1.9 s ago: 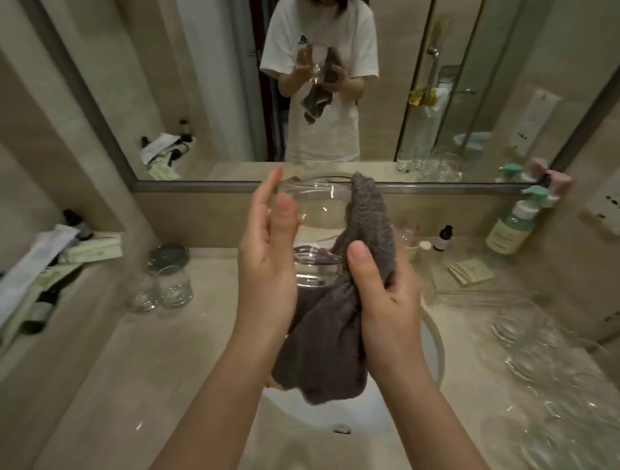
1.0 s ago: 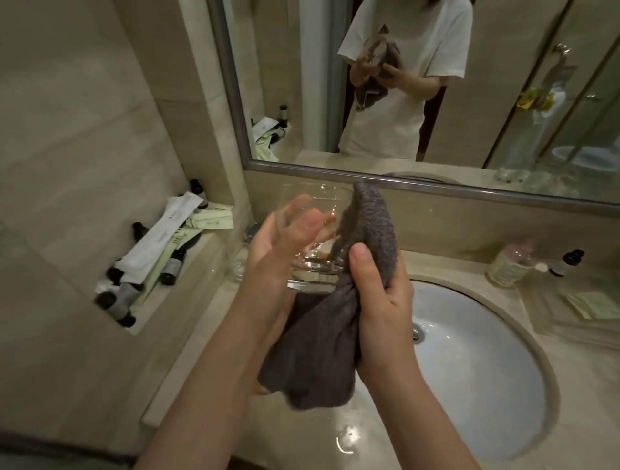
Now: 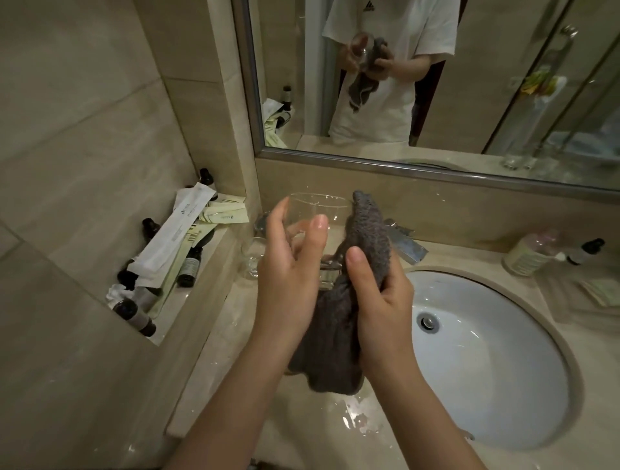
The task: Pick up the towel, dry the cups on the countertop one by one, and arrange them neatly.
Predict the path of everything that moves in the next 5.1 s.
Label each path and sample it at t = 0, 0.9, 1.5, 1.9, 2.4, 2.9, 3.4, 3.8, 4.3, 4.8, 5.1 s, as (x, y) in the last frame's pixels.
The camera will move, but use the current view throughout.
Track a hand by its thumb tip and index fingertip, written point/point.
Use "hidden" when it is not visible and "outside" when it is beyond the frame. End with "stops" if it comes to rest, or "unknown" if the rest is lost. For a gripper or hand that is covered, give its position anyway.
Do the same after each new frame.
dark gray towel: (339, 310) (452, 331) (541, 370) (515, 399) (490, 448) (521, 440) (520, 440) (529, 414) (517, 428) (518, 451) outside
clear glass tumbler: (318, 238) (378, 267) (440, 310) (432, 329) (438, 357) (453, 355) (444, 349) (445, 335) (446, 336) (450, 357) (450, 377)
left hand: (342, 215)/(300, 191) (398, 308)/(377, 232) (433, 329)/(457, 278) (440, 334)/(457, 303) (452, 383)/(471, 324) (454, 365)/(470, 315) (436, 382)/(457, 318) (442, 370)/(459, 302) (439, 356)/(455, 302) (451, 397)/(496, 324) (464, 385)/(489, 347)
right hand: (347, 248)/(341, 242) (446, 278)/(435, 235) (497, 308)/(444, 280) (452, 381)/(440, 361) (462, 386)/(440, 384) (463, 400)/(460, 392) (478, 396)/(450, 350) (496, 369)/(484, 336) (462, 390)/(439, 346) (462, 386)/(458, 380) (474, 427)/(448, 396)

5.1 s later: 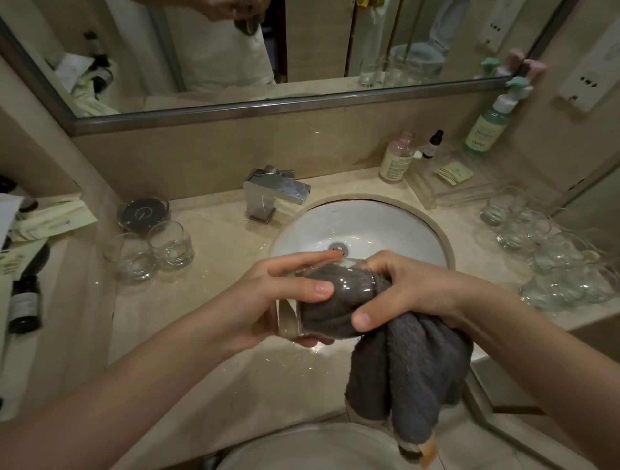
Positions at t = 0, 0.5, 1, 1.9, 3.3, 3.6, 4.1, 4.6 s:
dark gray towel: (397, 354) (402, 340) (391, 333) (393, 304) (333, 285) (311, 301) (292, 299) (284, 298)
clear glass tumbler: (326, 300) (331, 278) (328, 280) (322, 264) (234, 251) (218, 230) (211, 231) (209, 237)
left hand: (334, 304)/(356, 257) (335, 325)/(356, 240) (336, 328)/(352, 236) (320, 275)/(335, 223) (249, 259)/(247, 225) (238, 243)/(223, 205) (225, 242)/(207, 210) (223, 245)/(203, 215)
right hand: (354, 335)/(331, 318) (382, 332)/(355, 306) (365, 313)/(350, 304) (343, 307)/(337, 286) (301, 244)/(303, 233) (286, 258)/(290, 255) (276, 260)/(280, 262) (268, 261)/(271, 261)

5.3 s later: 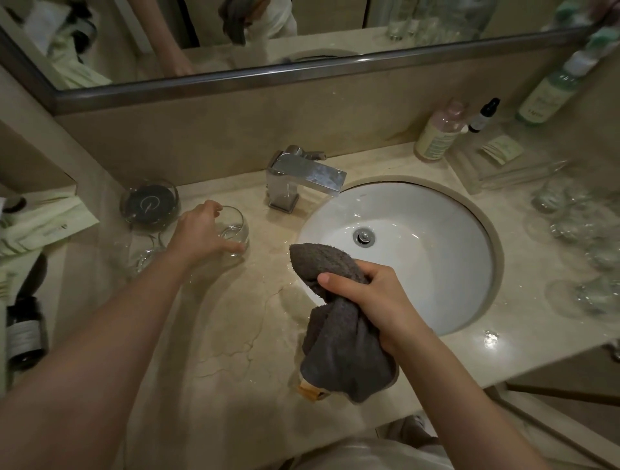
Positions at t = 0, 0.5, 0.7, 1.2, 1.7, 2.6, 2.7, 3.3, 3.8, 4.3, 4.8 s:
dark gray towel: (344, 325) (404, 324) (492, 330) outside outside outside outside (590, 321) (509, 328) (438, 354) (393, 372)
clear glass tumbler: (579, 297) (579, 297) (579, 297) (579, 297) (600, 290) outside outside (533, 265) (441, 277) (370, 293) (333, 304)
left hand: (246, 249)/(218, 213) (298, 253)/(284, 225) (370, 283)/(351, 253) (585, 305)/(570, 275) outside/(611, 291) outside outside outside/(568, 196) (547, 266)/(461, 222) (469, 302)/(361, 246) (364, 310)/(309, 248)
right hand: (316, 278)/(321, 279) (390, 272)/(387, 271) (483, 273)/(481, 273) outside outside outside outside outside/(571, 208) (548, 255)/(485, 218) (464, 300)/(432, 232) (411, 308)/(384, 240)

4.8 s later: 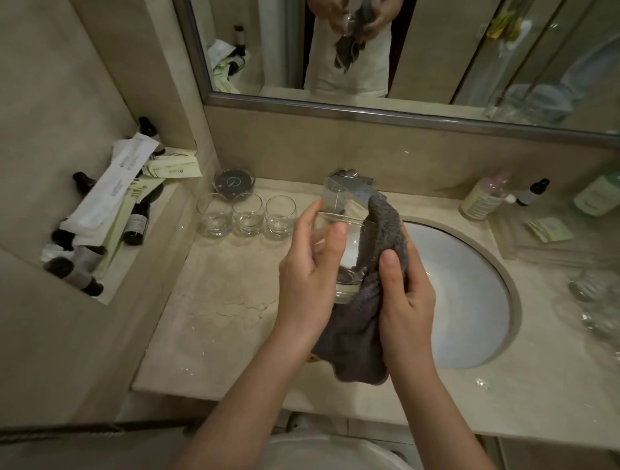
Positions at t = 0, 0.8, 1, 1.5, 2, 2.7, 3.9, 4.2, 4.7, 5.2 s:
dark gray towel: (363, 305) (343, 294) (348, 300) (356, 302) (375, 300) (371, 308) (414, 332) (420, 326) (412, 325) (420, 340)
clear glass tumbler: (338, 257) (309, 242) (325, 246) (340, 246) (366, 244) (374, 251) (356, 262) (356, 260) (367, 263) (380, 273)
left hand: (351, 225)/(333, 199) (342, 227)/(309, 186) (340, 213)/(340, 195) (355, 217)/(350, 201) (397, 237)/(361, 185) (402, 238)/(368, 193) (346, 282)/(363, 239) (343, 274)/(364, 240) (350, 273)/(374, 241) (358, 272)/(382, 256)
right hand: (385, 251)/(386, 218) (369, 240)/(369, 211) (380, 240)/(372, 217) (393, 238)/(383, 216) (416, 241)/(407, 219) (417, 244)/(406, 225) (388, 285)/(370, 259) (396, 307)/(381, 260) (384, 301)/(366, 269) (375, 317)/(381, 312)

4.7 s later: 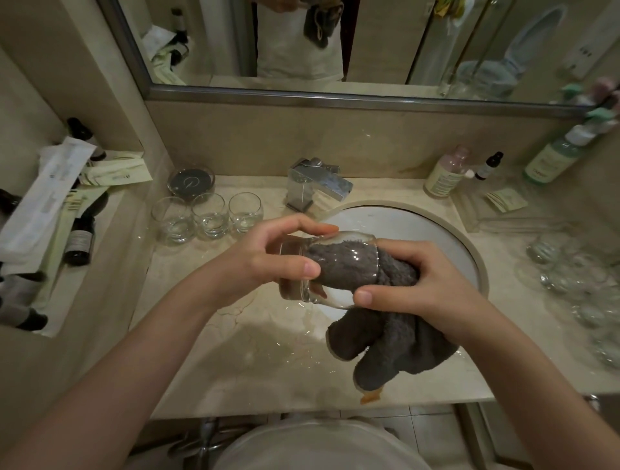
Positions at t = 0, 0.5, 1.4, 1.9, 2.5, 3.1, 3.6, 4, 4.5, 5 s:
dark gray towel: (387, 320) (397, 334) (412, 349) (419, 362) (418, 375) (429, 374) (422, 358) (420, 348) (419, 327) (428, 321)
clear glass tumbler: (330, 268) (341, 278) (355, 305) (355, 304) (359, 311) (367, 320) (366, 300) (356, 304) (363, 281) (366, 274)
left hand: (319, 272)/(341, 234) (328, 270)/(351, 248) (358, 325)/(378, 255) (358, 322)/(377, 259) (366, 351)/(390, 270) (371, 356)/(398, 275) (374, 326)/(392, 244) (364, 311)/(377, 256) (371, 296)/(383, 241) (369, 276)/(389, 237)
right hand: (356, 298)/(335, 266) (349, 316)/(354, 310) (378, 333)/(385, 332) (386, 341)/(346, 307) (382, 340)/(358, 327) (395, 346)/(377, 333) (394, 327)/(371, 313) (384, 330)/(367, 318) (390, 312)/(373, 297) (394, 309)/(382, 295)

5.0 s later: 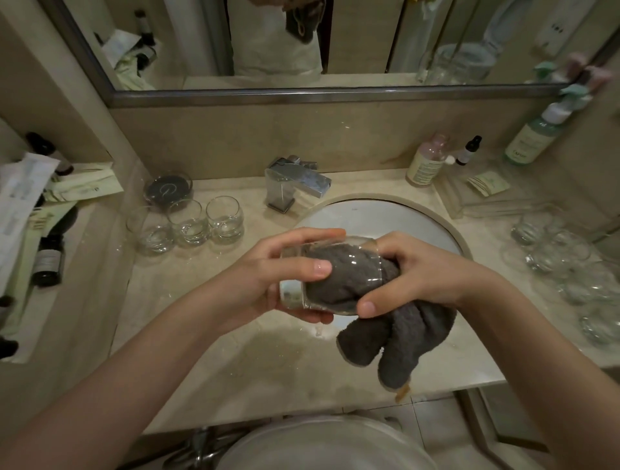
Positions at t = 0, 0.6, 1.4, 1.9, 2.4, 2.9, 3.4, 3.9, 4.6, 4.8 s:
dark gray towel: (395, 320) (384, 319) (382, 314) (352, 298) (330, 297) (315, 302) (324, 309) (328, 311) (338, 312) (339, 313)
clear glass tumbler: (331, 276) (327, 270) (313, 274) (268, 231) (263, 216) stops
left hand: (331, 279)/(355, 235) (333, 296)/(345, 226) (334, 292)/(345, 245) (282, 228)/(278, 204) (279, 223)/(261, 190) (274, 227)/(261, 192) stops
right hand: (360, 310)/(349, 296) (354, 301)/(338, 291) (332, 294)/(323, 286) (336, 246)/(334, 248) (321, 247)/(320, 254) (311, 252)/(309, 259) (321, 260)/(318, 268) (327, 263)/(323, 267) (336, 264)/(332, 270) (339, 264)/(334, 269)

